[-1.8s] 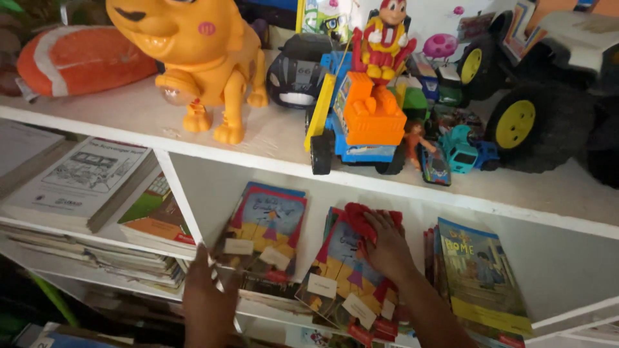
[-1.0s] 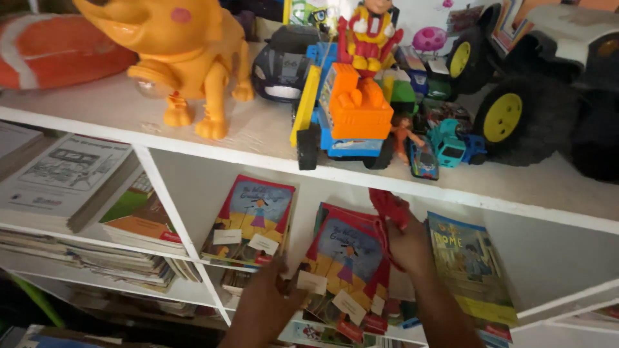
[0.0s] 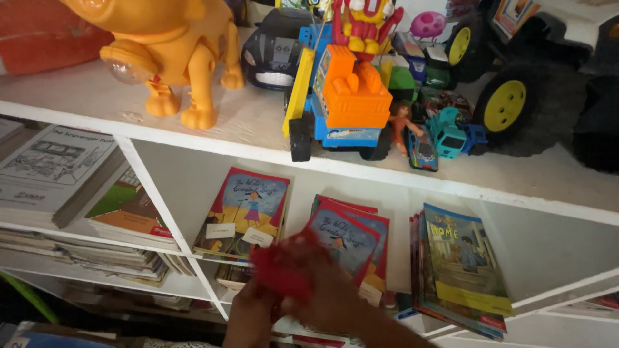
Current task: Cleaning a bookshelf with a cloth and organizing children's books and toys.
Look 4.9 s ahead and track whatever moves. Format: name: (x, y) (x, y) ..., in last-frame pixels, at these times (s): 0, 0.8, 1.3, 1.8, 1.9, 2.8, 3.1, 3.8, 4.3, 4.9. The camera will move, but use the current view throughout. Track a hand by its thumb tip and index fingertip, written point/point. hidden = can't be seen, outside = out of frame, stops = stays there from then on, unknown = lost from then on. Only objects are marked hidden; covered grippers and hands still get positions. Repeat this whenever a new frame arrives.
red cloth: (284, 269) (330, 292) (306, 249) (432, 224) (435, 224) (384, 224) (374, 226) (296, 273) (279, 265) (431, 222)
red-bordered singer picture book: (337, 253) (329, 255) (335, 255) (335, 250) (330, 262) (265, 239) (252, 225) (227, 218) stops
red-bordered singer picture book: (379, 253) (379, 253) (379, 253) (379, 253) (379, 253) (379, 253) (379, 253) (335, 256) (333, 255) (323, 264)
left hand: (280, 289)/(277, 264) (317, 318)/(319, 306) (328, 323)/(323, 311) (274, 278)/(279, 270) (271, 268)/(268, 259) (240, 268)/(206, 236) (276, 280)/(276, 250) (283, 283)/(284, 280) (285, 299)/(285, 282) (318, 308)/(315, 298)
right hand: (287, 295)/(285, 250) (324, 259)/(320, 253) (307, 263)/(296, 234) (427, 207)/(424, 220) (435, 199)/(426, 219) (379, 221)/(393, 207) (373, 226)/(376, 218) (300, 297)/(300, 250) (283, 301)/(282, 252) (435, 199)/(427, 228)

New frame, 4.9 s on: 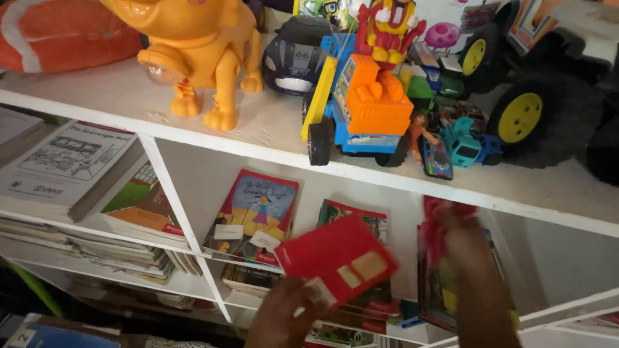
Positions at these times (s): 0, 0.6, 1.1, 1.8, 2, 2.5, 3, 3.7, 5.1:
red cloth: (437, 224) (403, 220) (315, 244) (363, 248) (335, 258) (415, 235) (361, 234) (312, 241) (343, 242)
red-bordered singer picture book: (336, 261) (333, 259) (328, 229) (306, 237) (260, 209) (268, 219) (251, 218) stops
green forest wilderness book: (366, 294) (366, 294) (366, 294) (366, 294) (366, 294) (366, 294) (353, 268) (324, 273) (323, 268)
left hand: (325, 307)/(321, 297) (312, 291)/(318, 289) (280, 262)/(283, 243) (265, 286)/(270, 281) (236, 258)/(236, 253) (285, 281)/(285, 253) (331, 290)/(306, 278) (293, 284)/(295, 272) (311, 296)/(312, 292)
right hand: (442, 202)/(434, 231) (393, 219)/(384, 206) (311, 270)/(313, 244) (395, 216)/(392, 215) (405, 246)/(401, 244) (434, 231)/(428, 230) (371, 238)/(361, 225) (308, 261)/(305, 238) (352, 265)/(340, 244)

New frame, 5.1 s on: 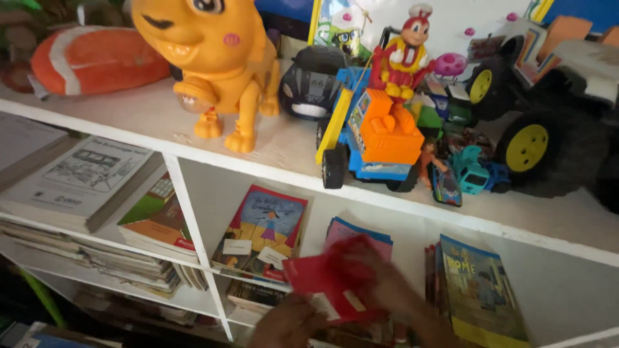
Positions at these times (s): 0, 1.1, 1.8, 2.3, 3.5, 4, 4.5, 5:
red cloth: (350, 259) (385, 247) (351, 238) (356, 237) (310, 276) (332, 253) (413, 228) (363, 235)
green forest wilderness book: (334, 283) (256, 233) stops
pink recess book with blue back: (363, 237) (363, 237) (335, 283) (331, 283) (347, 265) (347, 268) (337, 277) (317, 284)
left hand: (320, 312)/(320, 308) (272, 282)/(267, 268) (294, 305)/(298, 311) (289, 292)/(295, 291) (328, 328)/(331, 321) (333, 328)/(339, 320) (288, 288)/(286, 280) (282, 311)/(273, 286)
right hand: (359, 283)/(347, 261) (384, 251)/(385, 234) (338, 265)/(341, 229) (336, 263)/(356, 228) (316, 291)/(309, 264) (339, 278)/(340, 247) (412, 235)/(409, 254) (355, 257)/(360, 229)

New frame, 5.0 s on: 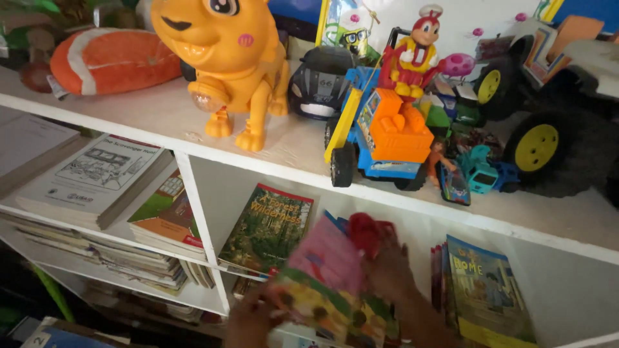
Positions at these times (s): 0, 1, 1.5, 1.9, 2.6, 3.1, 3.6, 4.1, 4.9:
red cloth: (369, 233) (344, 251) (335, 251) (394, 234) (343, 245) (342, 246) (398, 235) (378, 233) (325, 274)
pink recess book with blue back: (321, 280) (273, 226) (273, 226) (273, 226) (273, 226) (273, 226) (273, 226) hidden hidden
pink recess book with blue back: hidden (370, 274) (363, 274) (338, 259) (359, 273) (359, 275) (317, 243) (278, 239) (271, 226)
teal My Abuelita book: hidden hidden hidden (373, 231) (373, 231) (373, 231) (373, 231) (373, 231) (358, 262)
left hand: (286, 306)/(278, 280) (317, 297)/(310, 293) (308, 295)/(308, 292) (291, 288)/(299, 273) (334, 325)/(340, 315) (335, 330)/(339, 322) (249, 257)/(253, 255) (306, 305)/(304, 273) (313, 301)/(311, 296)
right hand: (361, 255)/(366, 227) (345, 280)/(344, 253) (345, 252)/(335, 236) (398, 250)/(386, 243) (346, 269)/(344, 241) (349, 281)/(346, 241) (371, 253)/(374, 232) (372, 253)/(377, 232) (320, 307)/(320, 276)

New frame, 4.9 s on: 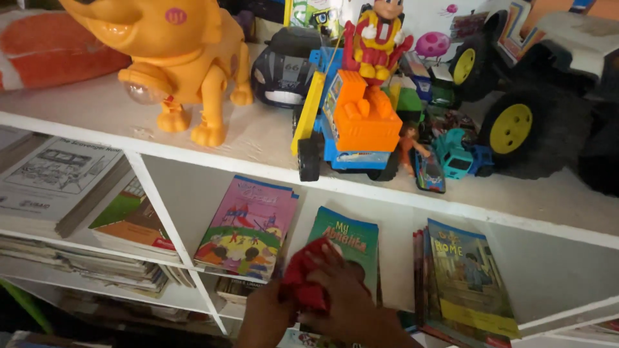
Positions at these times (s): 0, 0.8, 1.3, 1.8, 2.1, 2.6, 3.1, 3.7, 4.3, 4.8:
red cloth: (306, 275) (347, 223) (370, 228) (352, 238) (345, 235) (346, 234) (417, 234) (371, 228) (382, 231) (377, 228)
teal My Abuelita book: (340, 259) (325, 268) (337, 272) (333, 272) (332, 269) (337, 268) (334, 269) (328, 276) (258, 237) (244, 230)
left hand: (296, 302)/(294, 297) (291, 290)/(293, 284) (298, 299)/(306, 289) (301, 295)/(311, 284) (301, 295)/(312, 284) (306, 294)/(313, 286) (316, 324)/(323, 305) (318, 316)/(312, 315) (231, 260)/(237, 263) (303, 300)/(294, 297)
right hand: (301, 309)/(301, 277) (343, 237)/(348, 219) (359, 245)/(378, 220) (341, 253)/(354, 226) (336, 256)/(344, 229) (331, 259)/(325, 249) (411, 230)/(405, 232) (375, 254)/(375, 224) (379, 248)/(383, 226) (372, 243)/(378, 223)

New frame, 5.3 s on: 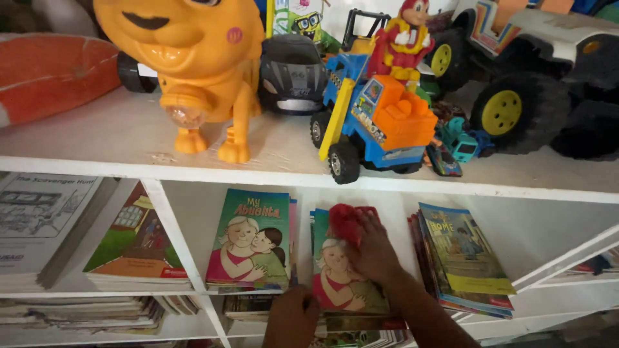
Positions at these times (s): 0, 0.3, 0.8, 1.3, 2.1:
red cloth: (348, 221) (308, 264) (420, 218) (313, 265) (373, 206)
teal My Abuelita book: (348, 265) (347, 258) (338, 232) (345, 250) (338, 247)
left hand: (316, 296)/(314, 309) (311, 300)/(311, 308) (312, 282)/(311, 268) (333, 318)/(335, 299) (334, 298)/(335, 291)
right hand: (343, 244)/(346, 218) (315, 281)/(313, 244) (423, 207)/(416, 217) (321, 279)/(316, 251) (370, 217)/(376, 208)

